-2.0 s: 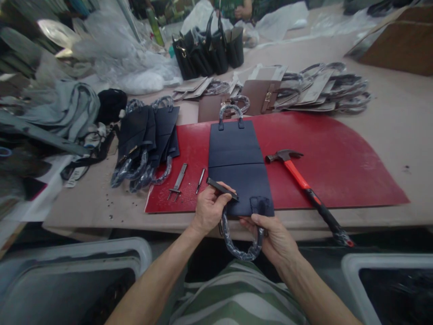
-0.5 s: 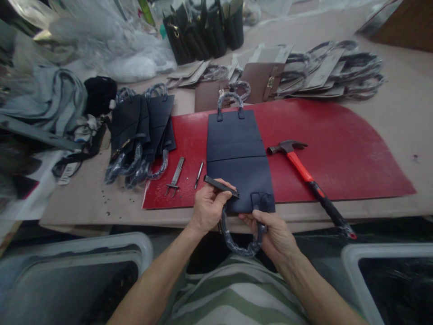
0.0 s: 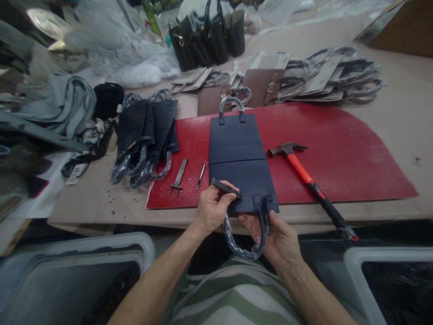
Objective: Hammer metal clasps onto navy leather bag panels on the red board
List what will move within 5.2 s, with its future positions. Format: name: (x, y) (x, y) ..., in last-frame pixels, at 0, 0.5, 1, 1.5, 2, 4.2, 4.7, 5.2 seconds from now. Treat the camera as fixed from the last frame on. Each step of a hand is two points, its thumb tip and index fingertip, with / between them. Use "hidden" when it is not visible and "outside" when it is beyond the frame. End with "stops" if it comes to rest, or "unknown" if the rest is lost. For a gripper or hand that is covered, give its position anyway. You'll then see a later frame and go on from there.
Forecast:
narrow flat dark punch: (226, 189) (227, 192) (229, 195) (235, 193) (243, 192) hidden hidden hidden
left hand: (234, 194)/(234, 190) (234, 196)/(236, 193) (235, 197)/(238, 195) (239, 197)/(243, 194) (243, 195)/(246, 192) unknown
right hand: (268, 208)/(259, 204) (262, 209)/(257, 208) (260, 209)/(256, 211) (257, 199)/(253, 211) (274, 197)/(283, 216) unknown

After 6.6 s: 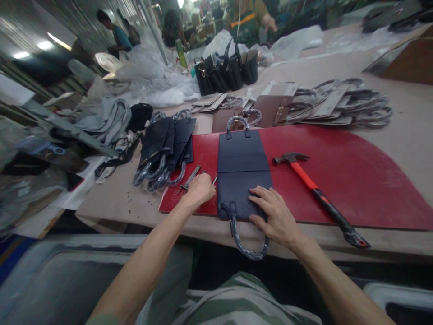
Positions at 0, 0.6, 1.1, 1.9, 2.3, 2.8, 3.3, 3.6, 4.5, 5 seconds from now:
narrow flat dark punch: hidden (199, 178) (199, 182) (196, 175) (229, 191) (234, 204) (236, 202) (236, 205) (240, 202) (243, 201)
left hand: (213, 187)/(210, 190) (203, 178)/(200, 177) (192, 175)/(193, 175) (203, 179)/(199, 180) (233, 197)/(234, 193) (237, 208)/(239, 203) (239, 207)/(242, 201) (239, 209)/(243, 204) stops

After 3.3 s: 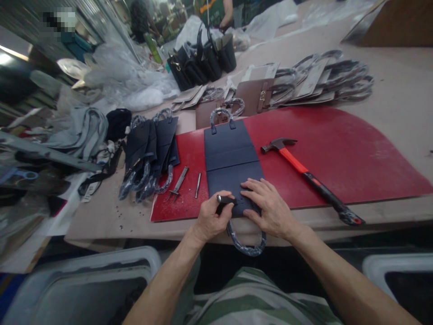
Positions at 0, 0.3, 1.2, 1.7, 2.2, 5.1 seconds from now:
orange and black claw hammer: (304, 172) (304, 172) (303, 172) (296, 179) (353, 194) hidden

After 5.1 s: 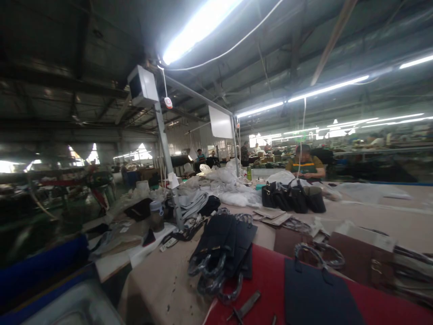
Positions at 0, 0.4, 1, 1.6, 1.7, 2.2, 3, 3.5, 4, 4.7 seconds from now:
narrow flat dark punch: hidden outside (256, 304) (257, 315) stops
thin round metal punch: (273, 320) (273, 320) (273, 320) (273, 320) outside outside outside outside outside outside

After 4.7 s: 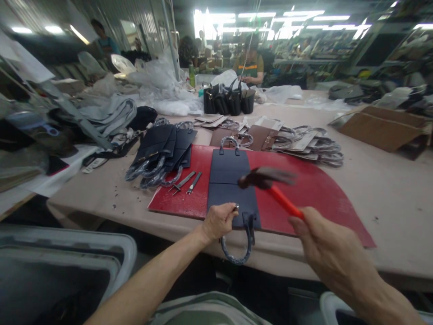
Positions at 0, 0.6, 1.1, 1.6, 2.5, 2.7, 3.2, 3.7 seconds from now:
navy bag panel with handles: (231, 186) (231, 186) (231, 186) (232, 186) (245, 194) (247, 195) (140, 198) outside
orange and black claw hammer: (299, 217) (290, 209) (285, 206) stops
thin round metal punch: (236, 208) (236, 209) (238, 207) (210, 185) (205, 189) stops
left hand: (235, 212)/(238, 215) (236, 212)/(237, 215) (236, 210)/(238, 212) (211, 188)/(211, 190) unknown

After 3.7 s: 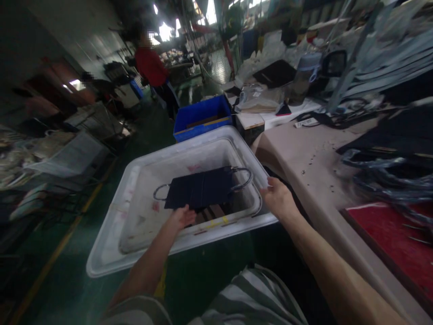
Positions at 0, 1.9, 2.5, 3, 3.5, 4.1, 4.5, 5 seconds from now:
navy bag panel with metal clasp: (389, 134) outside hidden hidden hidden hidden hidden hidden
left hand: (186, 205)/(186, 206) outside unknown

